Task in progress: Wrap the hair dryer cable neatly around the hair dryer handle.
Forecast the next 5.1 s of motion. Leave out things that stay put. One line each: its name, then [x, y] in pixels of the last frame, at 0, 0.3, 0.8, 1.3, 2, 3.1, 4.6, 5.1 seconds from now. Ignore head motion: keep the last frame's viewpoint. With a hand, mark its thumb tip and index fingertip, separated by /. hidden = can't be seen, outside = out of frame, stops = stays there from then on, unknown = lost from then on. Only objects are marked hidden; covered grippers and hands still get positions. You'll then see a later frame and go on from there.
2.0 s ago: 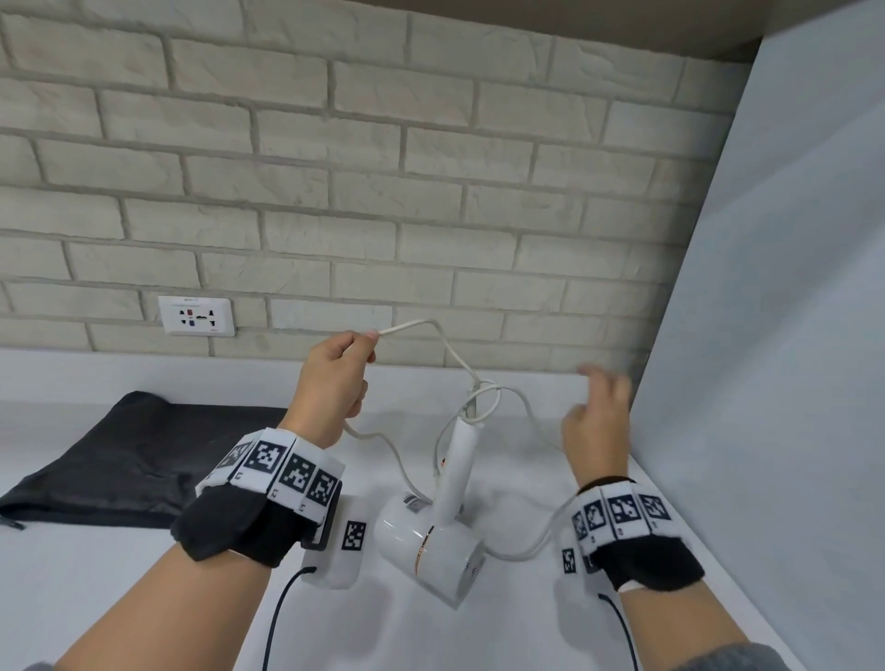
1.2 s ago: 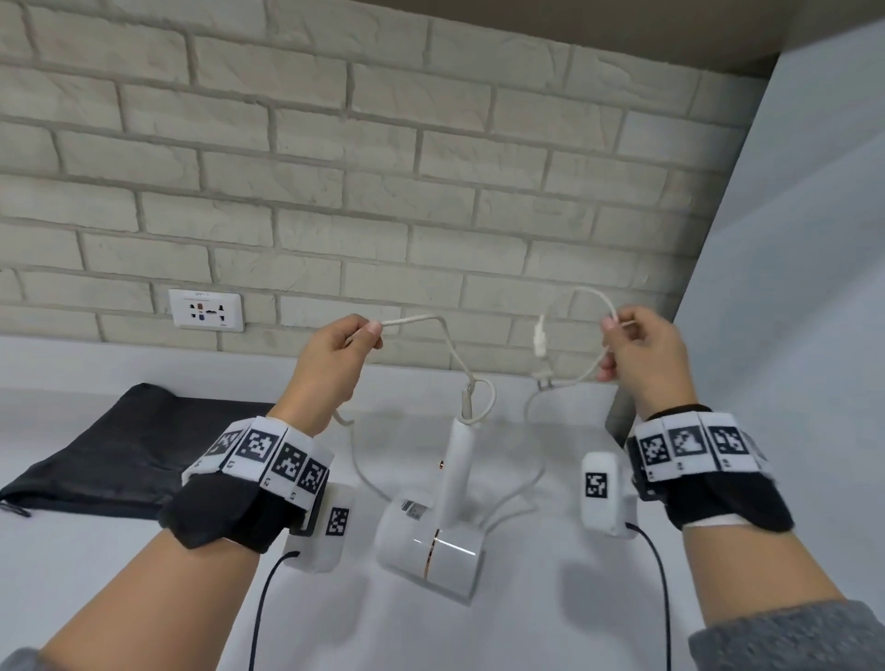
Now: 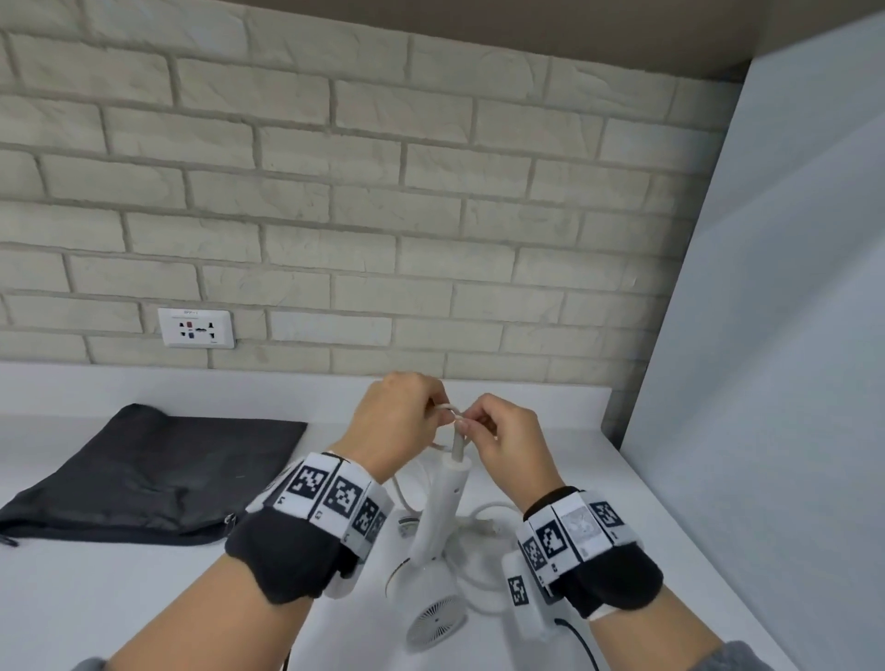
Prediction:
white hair dryer with cord: [434, 537] [422, 540] [418, 537] [417, 535] [400, 537] [397, 534] [368, 539] [362, 545]
left hand: [455, 403]/[447, 407] [422, 411]/[417, 425] [391, 402]/[392, 425] [439, 399]/[429, 418] [392, 394]/[385, 419] [375, 378]/[367, 410] [400, 398]/[372, 417] [399, 436]/[393, 445]
right hand: [459, 414]/[461, 425] [478, 432]/[477, 447] [597, 391]/[587, 413] [447, 423]/[431, 374] [596, 505]/[585, 512] [631, 471]/[617, 471] [571, 376]/[562, 385] [411, 448]/[407, 397]

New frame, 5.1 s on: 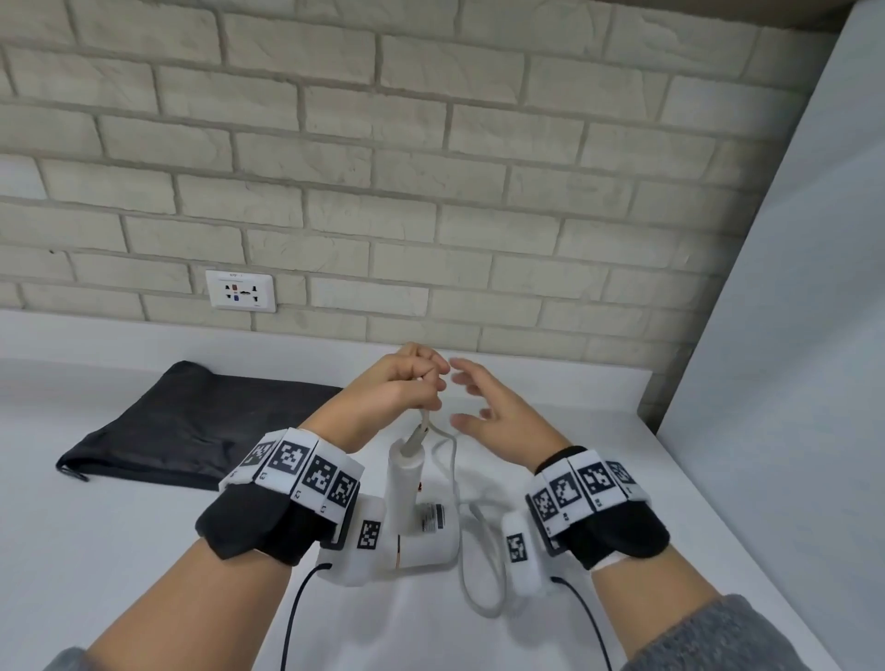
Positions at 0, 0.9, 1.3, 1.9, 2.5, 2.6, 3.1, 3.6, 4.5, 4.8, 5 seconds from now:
white hair dryer with cord: [402, 504] [403, 514] [374, 484] [403, 487] [397, 514] [389, 506] [391, 490] [403, 514] [380, 473] [383, 476] [409, 501]
left hand: [441, 401]/[434, 411] [406, 343]/[406, 380] [359, 320]/[377, 355] [447, 354]/[482, 400] [398, 338]/[414, 368] [386, 333]/[417, 349] [443, 347]/[452, 388] [419, 350]/[415, 384] [426, 330]/[438, 344] [442, 339]/[454, 384] [475, 380]/[463, 423]
right hand: [450, 416]/[447, 365] [451, 401]/[435, 397] [446, 478]/[432, 487] [487, 312]/[511, 325] [420, 478]/[401, 463] [432, 507]/[414, 497] [531, 320]/[544, 332] [436, 408]/[419, 393] [596, 370]/[607, 389] [618, 299]/[619, 296] [577, 258]/[584, 257]

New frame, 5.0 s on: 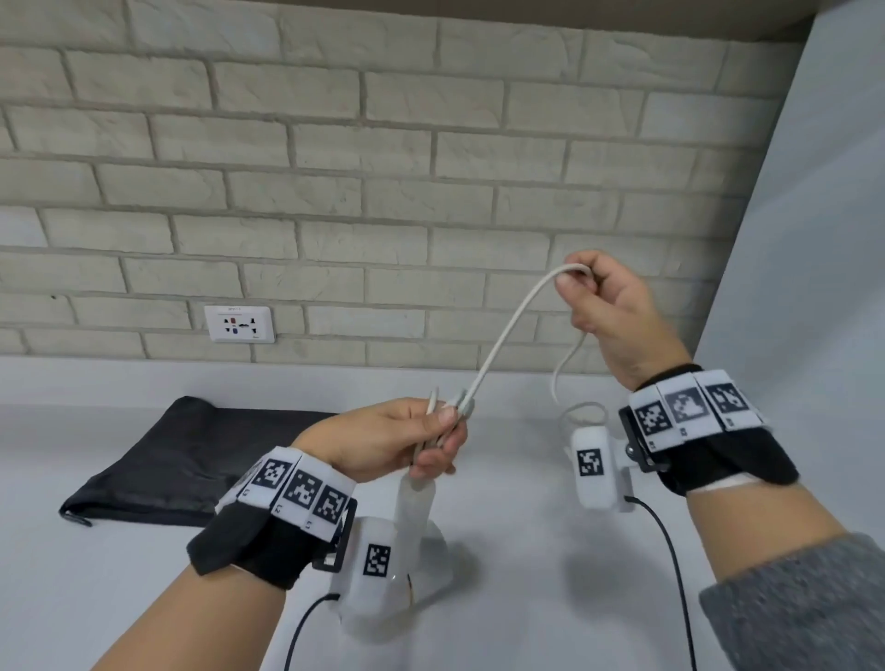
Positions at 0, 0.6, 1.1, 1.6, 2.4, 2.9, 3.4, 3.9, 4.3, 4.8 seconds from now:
white hair dryer with cord: [409, 534] [405, 551] [407, 547] [412, 539] [412, 529] [416, 524] [415, 528] [410, 530] [409, 521] [394, 513]
left hand: [468, 406]/[460, 451] [399, 362]/[410, 400] [447, 369]/[458, 425] [462, 401]/[456, 428] [442, 383]/[445, 401] [447, 382]/[458, 404] [439, 370]/[444, 405] [439, 372]/[449, 393] [436, 366]/[441, 386] [404, 355]/[415, 370]
right hand: [563, 278]/[570, 277] [427, 461]/[421, 474] [467, 403]/[467, 412] [477, 370]/[473, 387] [465, 403]/[454, 416] [470, 404]/[454, 411] [466, 397]/[469, 397] [480, 379]/[475, 406] [535, 405]/[544, 424] [588, 402]/[585, 421]

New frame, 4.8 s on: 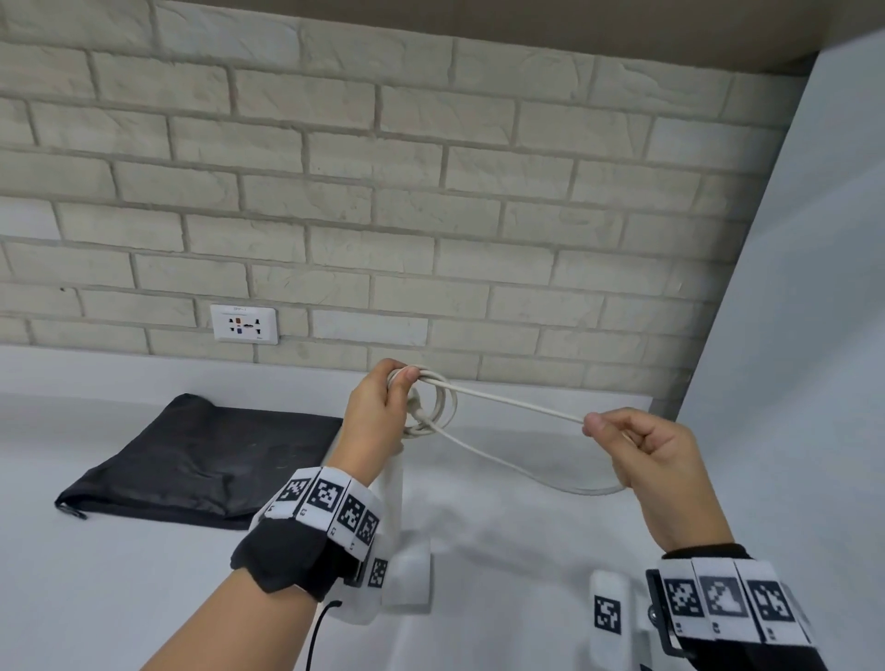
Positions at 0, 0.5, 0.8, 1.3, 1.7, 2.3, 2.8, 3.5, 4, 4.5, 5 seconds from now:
white hair dryer with cord: [391, 517] [388, 521] [383, 517] [392, 524] [400, 529] [405, 527] [413, 521] [408, 516] [406, 509] [405, 476] [414, 523]
left hand: [407, 362]/[418, 377] [405, 362]/[419, 380] [394, 365]/[411, 384] [397, 367]/[416, 388] [414, 372]/[422, 397] [409, 371]/[412, 397] [412, 366]/[421, 384] [399, 364]/[413, 386] [395, 362]/[407, 375] [429, 419]/[412, 373] [434, 445]/[434, 385]
right hand: [587, 416]/[584, 434] [565, 451]/[547, 448] [495, 411]/[473, 411] [431, 431]/[408, 428] [445, 411]/[436, 419] [444, 442]/[442, 440] [498, 426]/[478, 442] [532, 453]/[532, 466] [502, 517]/[486, 522] [367, 511]/[386, 526] [455, 392]/[438, 394]

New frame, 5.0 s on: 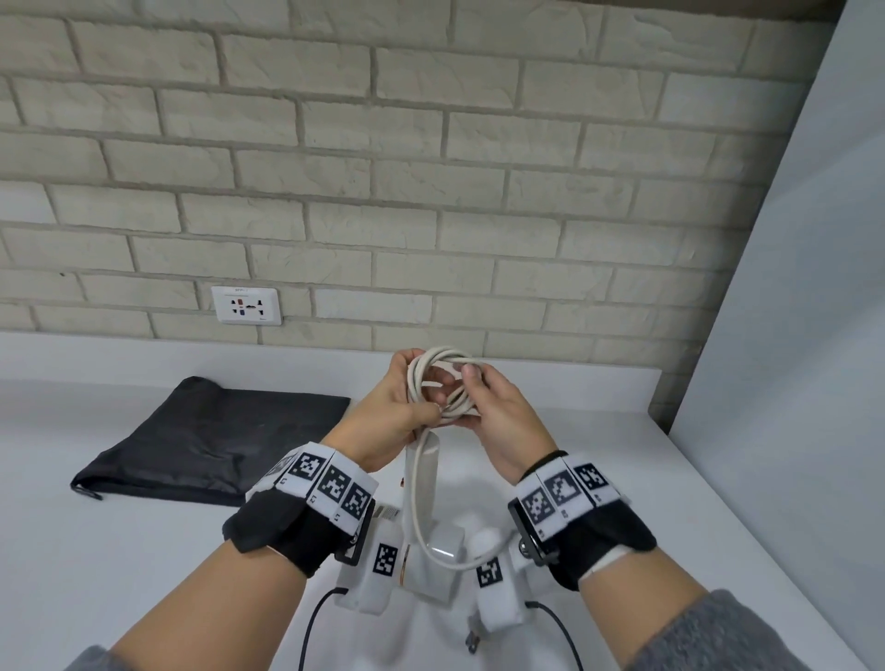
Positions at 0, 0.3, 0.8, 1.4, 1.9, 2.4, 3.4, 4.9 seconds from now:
white hair dryer with cord: [423, 498] [423, 504] [440, 493] [444, 493] [442, 494] [440, 493] [420, 490] [415, 498]
left hand: [442, 421]/[440, 361] [437, 434]/[433, 388] [377, 385]/[396, 396] [475, 375]/[485, 369] [478, 362]/[489, 359] [484, 359]/[483, 374] [439, 355]/[443, 357] [425, 348]/[446, 350]
right hand: [462, 367]/[444, 370] [480, 357]/[469, 376] [512, 353]/[500, 366] [502, 362]/[490, 373] [497, 376]/[494, 376] [475, 382]/[505, 348] [590, 361]/[575, 379] [477, 395]/[465, 399]

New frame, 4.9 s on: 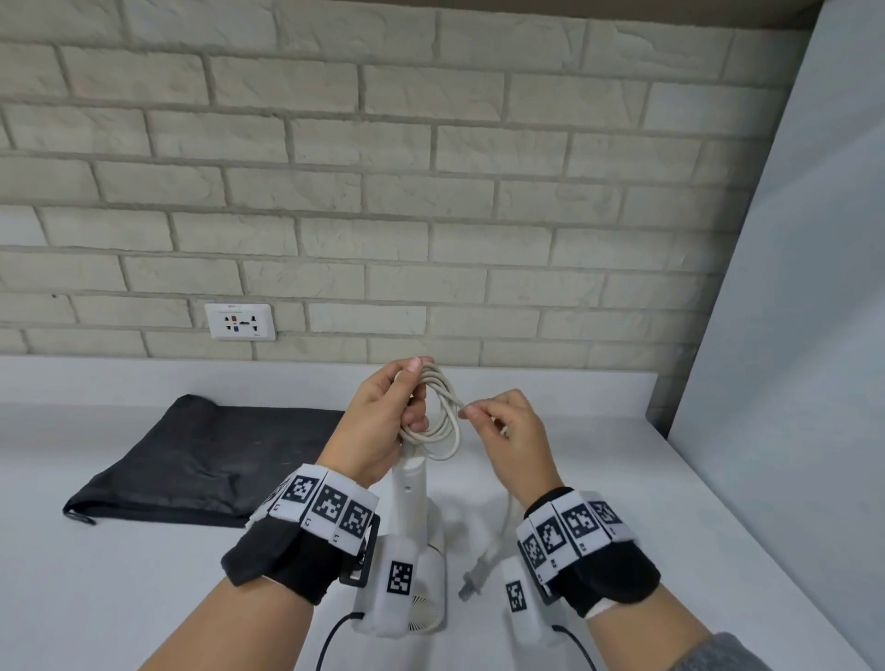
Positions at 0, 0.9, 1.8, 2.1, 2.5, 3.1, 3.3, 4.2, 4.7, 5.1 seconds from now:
white hair dryer with cord: [412, 515] [424, 520] [421, 518] [424, 515] [424, 511] [421, 502] [428, 504] [437, 505] [461, 513] [462, 525]
left hand: [418, 362]/[439, 364] [394, 349]/[420, 388] [425, 375]/[431, 355] [425, 374]/[428, 358] [431, 381]/[438, 361] [424, 365]/[431, 351] [431, 365]/[437, 356] [417, 351]/[459, 365] [469, 358]/[502, 424] [484, 382]/[475, 396]
right hand: [472, 407]/[460, 411] [443, 428]/[454, 417] [450, 399]/[444, 385] [459, 389]/[451, 395] [444, 415]/[453, 390] [458, 427]/[453, 436] [481, 472]/[507, 477] [442, 406]/[434, 412] [495, 290]/[496, 305] [497, 360]/[489, 372]

